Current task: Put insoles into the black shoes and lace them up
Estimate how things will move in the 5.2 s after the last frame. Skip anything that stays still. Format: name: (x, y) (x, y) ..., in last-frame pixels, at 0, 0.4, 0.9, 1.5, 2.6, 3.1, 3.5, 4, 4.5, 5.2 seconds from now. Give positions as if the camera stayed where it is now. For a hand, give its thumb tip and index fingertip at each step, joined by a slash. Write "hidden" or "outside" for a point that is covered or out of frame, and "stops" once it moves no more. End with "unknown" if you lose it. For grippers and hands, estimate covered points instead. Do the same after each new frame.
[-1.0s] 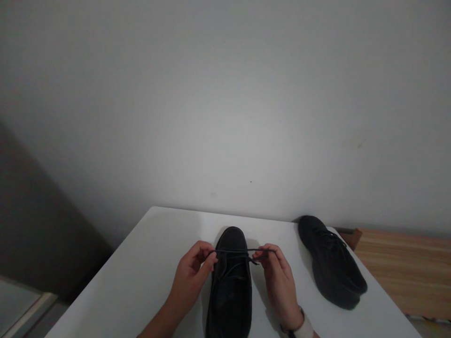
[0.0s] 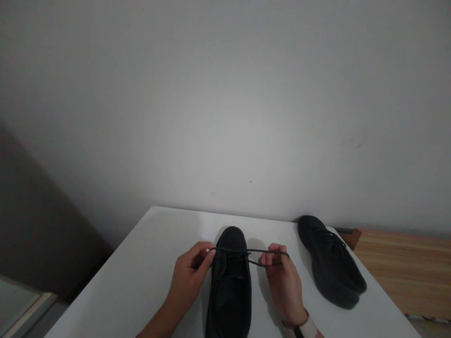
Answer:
black shoelace: (247, 252) (248, 244) (248, 243) (244, 245) (233, 248) (233, 249) (239, 248) (249, 247) (266, 242) (264, 250)
left hand: (215, 252)/(216, 253) (217, 252)/(218, 257) (217, 256)/(216, 265) (202, 256)/(204, 260) (216, 257)/(224, 254) (218, 252)/(221, 248) (206, 245)/(222, 248) (207, 244)/(222, 248) (207, 244)/(222, 247) (211, 246)/(223, 248)
right hand: (282, 245)/(270, 251) (268, 248)/(261, 258) (259, 253)/(257, 254) (254, 255)/(256, 246) (250, 252)/(241, 250) (249, 250)/(244, 251) (255, 248)/(250, 250) (269, 245)/(264, 246) (296, 241)/(291, 242) (288, 246)/(285, 245)

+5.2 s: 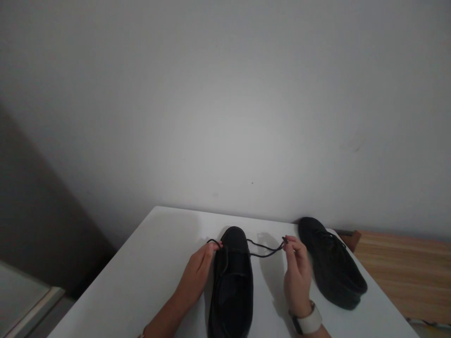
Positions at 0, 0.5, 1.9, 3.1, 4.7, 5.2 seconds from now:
black shoe: (232, 283) (232, 283) (231, 282) (232, 282) (235, 259) (235, 259)
black shoelace: (265, 250) (250, 249) (273, 251) (261, 254) (275, 281) (195, 272)
left hand: (214, 245)/(225, 247) (215, 245)/(225, 248) (216, 247)/(225, 248) (217, 247)/(226, 247) (245, 282)/(253, 300) (211, 258)/(213, 266)
right hand: (289, 246)/(286, 245) (254, 259)/(253, 268) (293, 246)/(286, 257) (250, 263)/(250, 276) unknown

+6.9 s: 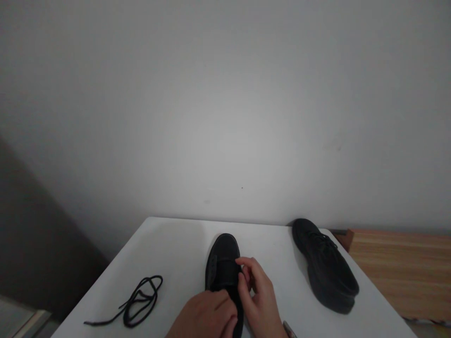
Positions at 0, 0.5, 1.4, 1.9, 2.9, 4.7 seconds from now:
black shoe: (224, 279) (224, 277) (225, 276) (224, 275) (225, 266) (220, 295)
left hand: (228, 322)/(236, 331) (239, 320)/(248, 311) (236, 312)/(243, 300) (230, 289)/(237, 289) (232, 278)/(239, 277) unknown
right hand: (242, 273)/(236, 266) (242, 272)/(237, 268) (242, 274)/(233, 279) (243, 273)/(234, 279) (239, 276)/(236, 264) (240, 270)/(235, 267)

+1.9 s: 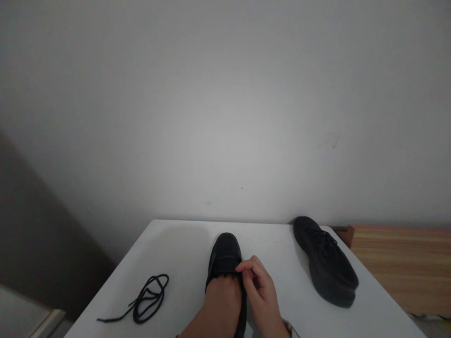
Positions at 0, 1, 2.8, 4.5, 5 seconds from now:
black shoe: (226, 270) (226, 261) (227, 290) (227, 294) (226, 294)
left hand: (232, 285)/(239, 285) (234, 274)/(241, 273) unknown
right hand: (244, 269)/(236, 274) (241, 272)/(237, 260) (242, 266)/(237, 264) stops

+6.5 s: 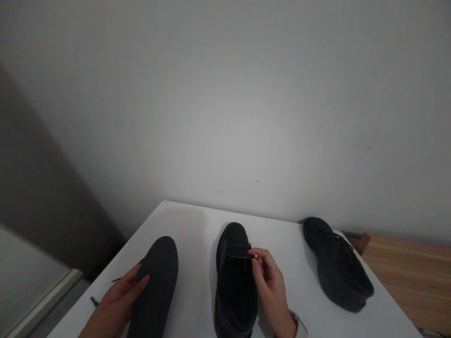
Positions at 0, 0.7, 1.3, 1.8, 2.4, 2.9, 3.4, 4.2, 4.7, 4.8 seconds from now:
black shoe: (236, 281) (235, 280) (231, 280) (189, 253) (147, 226) (150, 224) (145, 226) stops
dark grey insole: (155, 287) (168, 286) stops
black shoe: (338, 266) (338, 266) (338, 266) (338, 266) (338, 266) (338, 266) (339, 267) (277, 273) (240, 270) (241, 271)
left hand: (156, 279)/(156, 262) (224, 318)/(224, 280) (221, 328)/(215, 329) unknown
right hand: (253, 259)/(248, 255) (253, 258)/(248, 255) (260, 262)/(253, 254) (256, 263)/(248, 260) (251, 264)/(242, 266) (252, 264)/(244, 265) (328, 277)/(339, 267) (275, 295)/(267, 292) (225, 321)/(217, 297) (242, 291)/(232, 280)

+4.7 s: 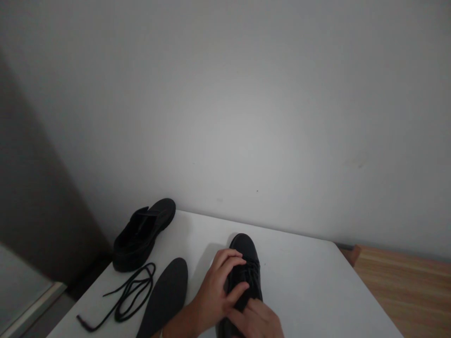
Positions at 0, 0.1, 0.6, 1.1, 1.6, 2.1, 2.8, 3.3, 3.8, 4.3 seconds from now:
black shoelace: (252, 273) (252, 273) (246, 272) (247, 271) (248, 271) (249, 272) (249, 273) (247, 274) (249, 276) (254, 282)
left hand: (244, 281)/(248, 265) (241, 278)/(248, 266) (235, 277)/(247, 278) (238, 279)/(249, 276) (240, 280)/(250, 277) (240, 281)/(249, 273) (239, 281)/(251, 275) (239, 278)/(250, 278) (239, 279)/(247, 276) (240, 279)/(247, 269)
right hand: (232, 337)/(222, 311) (249, 304)/(239, 292) (252, 290)/(250, 275) (252, 285)/(249, 268) (255, 282)/(248, 276) (255, 281)/(249, 279) (255, 281)/(248, 283) (255, 281)/(248, 277) (256, 285)/(251, 286) (271, 296)/(267, 300)

